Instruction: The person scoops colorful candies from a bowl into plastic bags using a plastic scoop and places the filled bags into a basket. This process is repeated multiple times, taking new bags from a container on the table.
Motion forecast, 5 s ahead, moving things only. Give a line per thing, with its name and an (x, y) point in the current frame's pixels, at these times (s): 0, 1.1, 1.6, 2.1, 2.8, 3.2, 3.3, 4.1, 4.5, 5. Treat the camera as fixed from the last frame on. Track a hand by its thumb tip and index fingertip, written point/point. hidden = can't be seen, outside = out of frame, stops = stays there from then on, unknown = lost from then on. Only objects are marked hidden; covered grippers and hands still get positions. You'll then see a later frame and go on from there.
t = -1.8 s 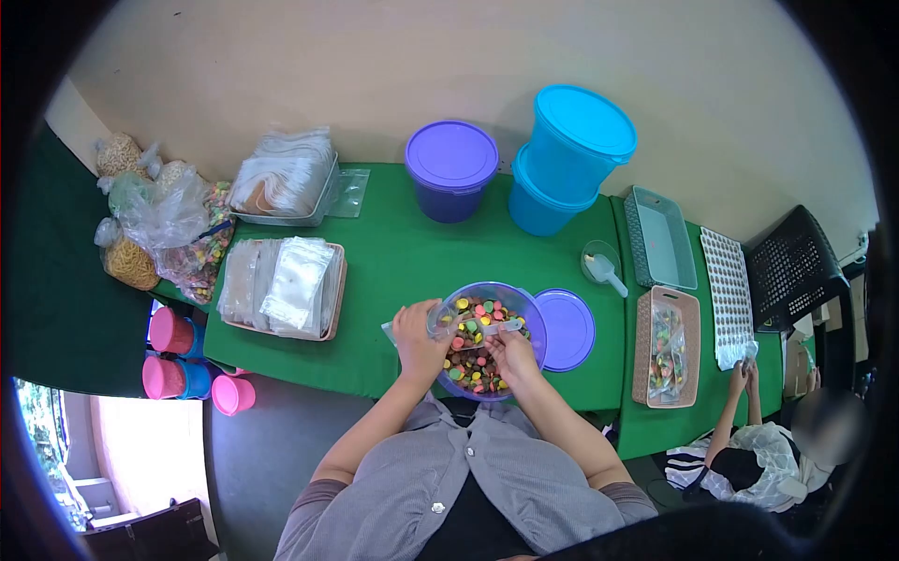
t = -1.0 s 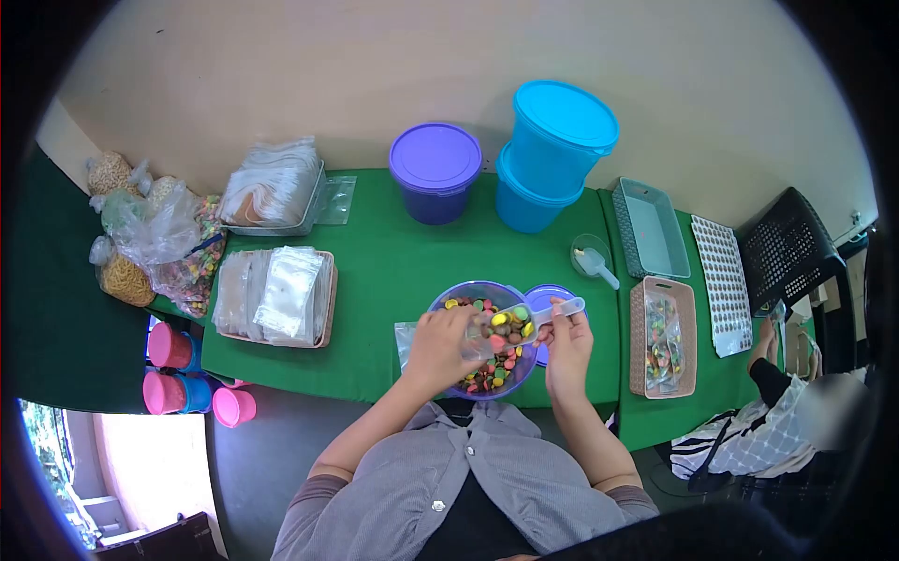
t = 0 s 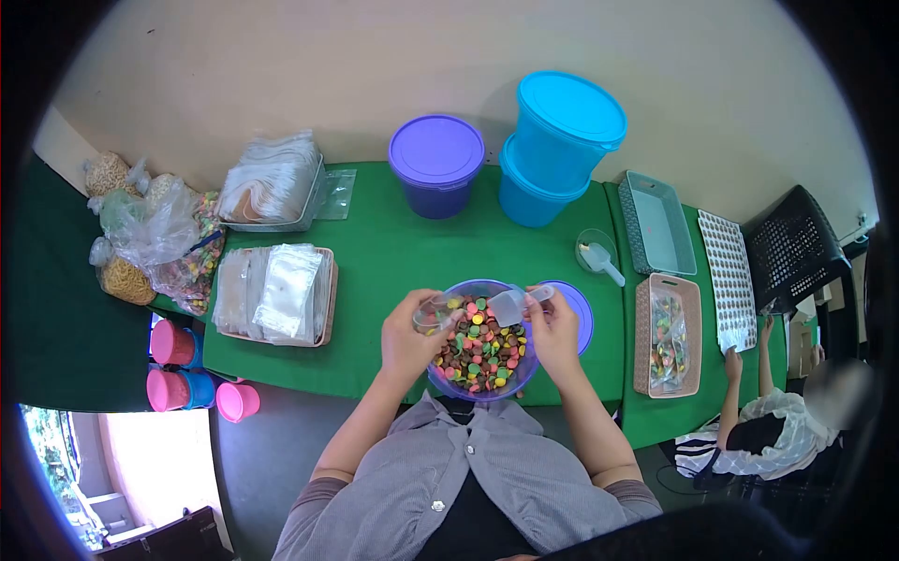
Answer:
clear plastic scoop: (513, 304) (509, 320) (502, 407) (520, 363) stops
clear zip bag: (433, 317) (424, 323) (456, 345) (402, 337) (411, 342) (453, 356) (459, 364) (473, 374) (479, 380) (657, 299)
left hand: (456, 320)/(438, 299) (445, 326)/(425, 300) (479, 363)/(468, 320) (428, 334)/(407, 304) (432, 340)/(406, 306) (430, 337)/(447, 316) (443, 343)/(464, 321) (465, 337)/(463, 335) (463, 344)/(464, 339) (335, 293)/(336, 283)
right hand: (532, 298)/(530, 293) (545, 302)/(539, 302) (518, 359)/(534, 341) (565, 331)/(573, 319) (530, 390)/(532, 383) (502, 363)/(515, 331) (495, 366)/(513, 324) (479, 344)/(479, 334) (498, 346)/(492, 340) (697, 309)/(696, 298)

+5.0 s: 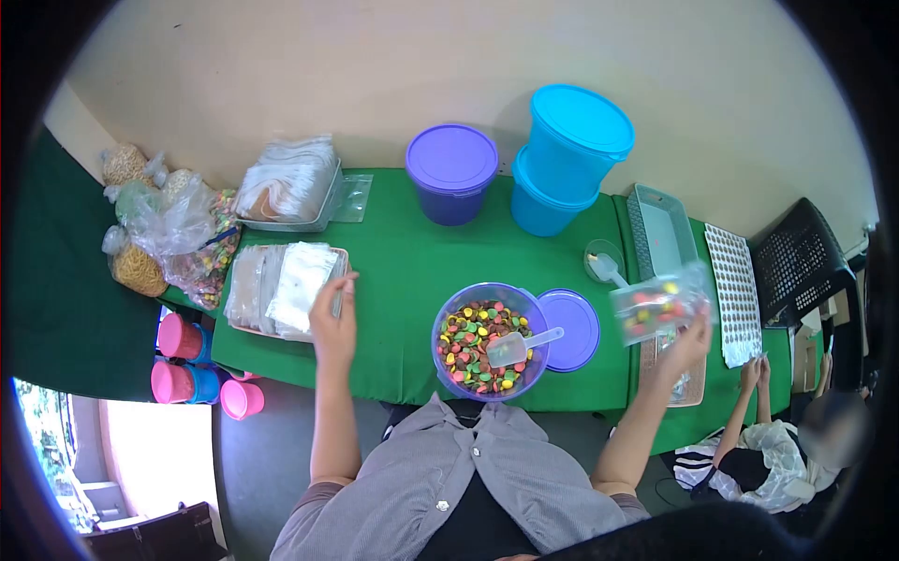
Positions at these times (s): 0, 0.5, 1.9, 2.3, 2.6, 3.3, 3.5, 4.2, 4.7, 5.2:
clear plastic scoop: (517, 346) (517, 346) (517, 346) (517, 346) (517, 346) (512, 343) (502, 314) (490, 321) stops
clear zip bag: (662, 304) (678, 345) stops
clear zip bag: hidden (305, 276) (450, 335) (461, 355) (451, 359) (402, 309) (433, 325) (428, 314) stops
left hand: (352, 286)/(353, 277) (312, 307)/(311, 293) (478, 365)/(493, 325) (482, 372)/(481, 347) (480, 372)/(456, 338) (424, 308)/(400, 294) (456, 327)/(439, 308) (453, 310)/(439, 296) stops
right hand: (700, 314)/(699, 304) (691, 351)/(689, 346) (487, 362)/(488, 335) (497, 361)/(501, 348) (461, 399)/(459, 336) (528, 350)/(533, 335) (522, 328)/(524, 322) (496, 329)/(503, 322) (489, 324)/(496, 321) (511, 305)/(503, 307)

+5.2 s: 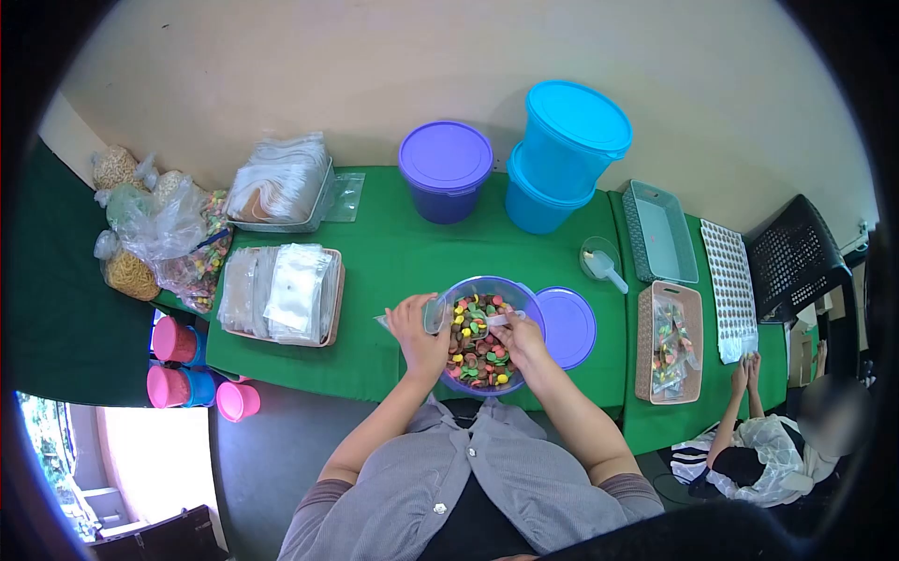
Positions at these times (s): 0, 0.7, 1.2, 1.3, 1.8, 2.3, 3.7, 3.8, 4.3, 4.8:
clear plastic scoop: (485, 324) (530, 321) (534, 332) (550, 331) (496, 334) (480, 331) (517, 332) (508, 336) (528, 334) (546, 313)
clear zip bag: (426, 318) (441, 330) (475, 339) (479, 336) (417, 302) hidden (452, 343) (453, 343) (458, 343) (456, 327)
left hand: (447, 317)/(432, 298) (466, 352)/(464, 306) (509, 364)/(504, 312) (506, 356)/(496, 309) (437, 307)/(413, 282) unknown
right hand: (507, 305)/(499, 307) (579, 302)/(566, 299) (549, 314)/(552, 303) (573, 317)/(576, 306) (510, 312)/(508, 314) (501, 313)/(496, 317) (554, 308)/(544, 317) (554, 310)/(545, 317) (571, 312)/(560, 321) (593, 304)/(581, 309)

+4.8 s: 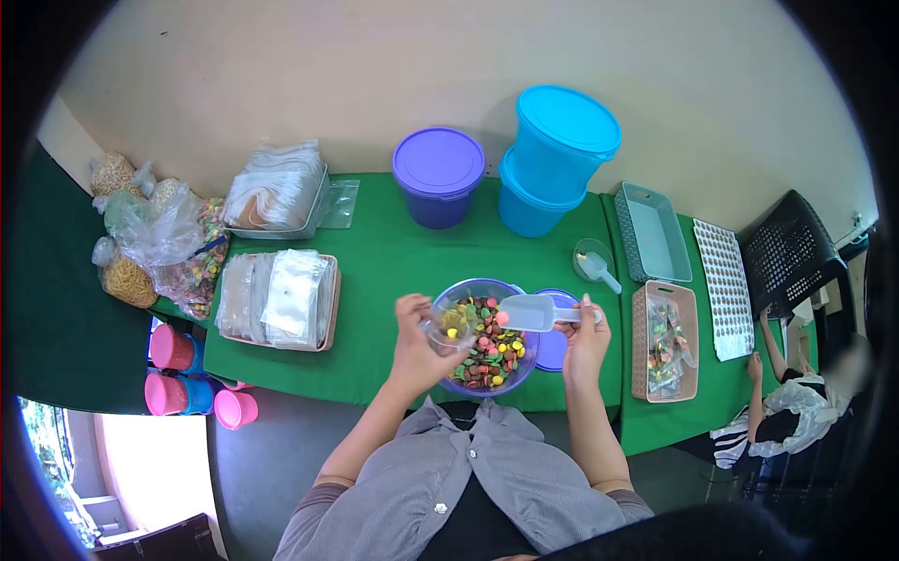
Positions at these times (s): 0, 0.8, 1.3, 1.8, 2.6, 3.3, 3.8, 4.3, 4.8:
clear plastic scoop: (539, 313) hidden hidden hidden (494, 340) (494, 340) (494, 340) hidden hidden
clear zip bag: (449, 325) (476, 370) (484, 369) (515, 357) (687, 311) (673, 345) stops
clear zip bag: hidden hidden hidden hidden hidden (296, 290) (400, 264) (462, 319) (442, 330)
left hand: (470, 345)/(448, 305) (465, 339)/(472, 336) (458, 339)/(465, 326) (494, 363)/(497, 332) (434, 312)/(430, 277) (306, 318)/(300, 304) (370, 302)/(376, 293) (465, 330)/(450, 302) (463, 352)/(468, 333)
right hand: (585, 302)/(574, 307) (486, 347)/(485, 338) (513, 339)/(500, 337) (500, 350)/(513, 317) (664, 315)/(671, 308) (608, 290)/(619, 277) (523, 301)/(520, 285) (496, 329)/(496, 311) (494, 353)/(491, 337)

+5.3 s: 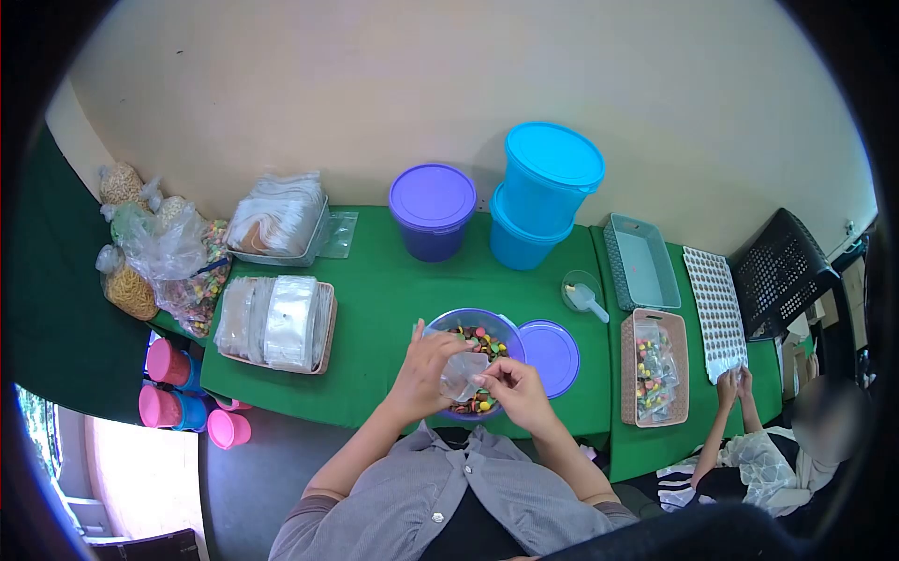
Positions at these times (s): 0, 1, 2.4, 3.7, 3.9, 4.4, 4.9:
clear zip bag: (462, 374) (422, 379) (450, 374) (414, 345) stops
left hand: (467, 383)/(470, 344) (482, 398)/(494, 360) (472, 385)/(455, 359) (424, 342)/(416, 329) stops
right hand: (476, 379)/(479, 384) (475, 385)/(477, 371) (479, 395)/(498, 329) (479, 342)/(473, 337) (478, 345)/(476, 341) (474, 355)/(471, 353) (473, 336)/(473, 335)

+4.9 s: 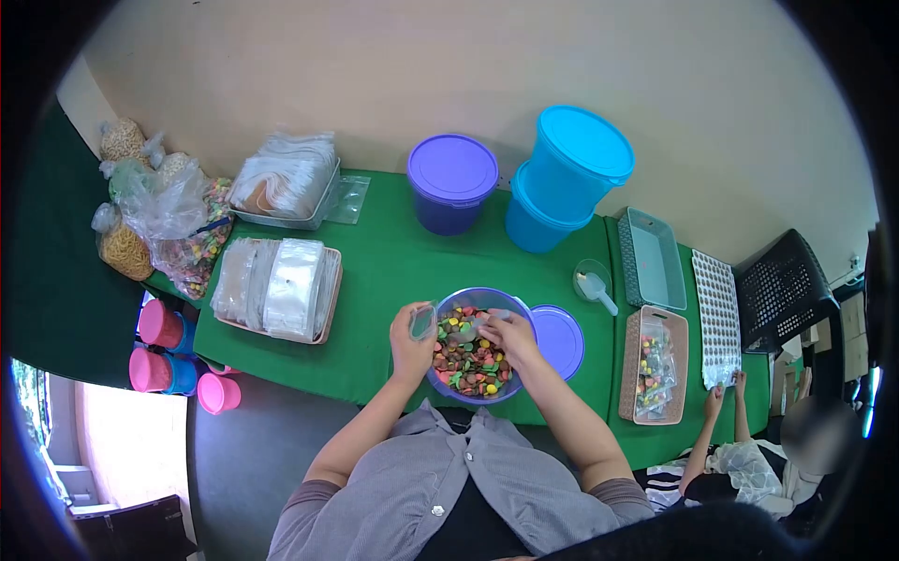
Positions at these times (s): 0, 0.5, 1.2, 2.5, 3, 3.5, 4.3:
clear plastic scoop: (471, 327) (466, 335) (531, 324) (505, 348) (474, 348) (468, 351) (518, 321)
clear zip bag: (423, 324) (423, 324) (443, 328) (432, 310) (409, 310) (413, 310) (461, 327)
left hand: (432, 322)/(424, 308) (433, 320)/(424, 307) (470, 345)/(463, 304) (467, 322)/(443, 291) (438, 316)/(414, 286) (442, 315)/(419, 287) (472, 354)/(466, 308)
right hand: (485, 317)/(484, 316) (492, 320)/(483, 322) (578, 320)/(565, 314) (522, 335)/(521, 331) (496, 331)/(492, 330) (485, 343)/(483, 336) (566, 314)/(556, 306)

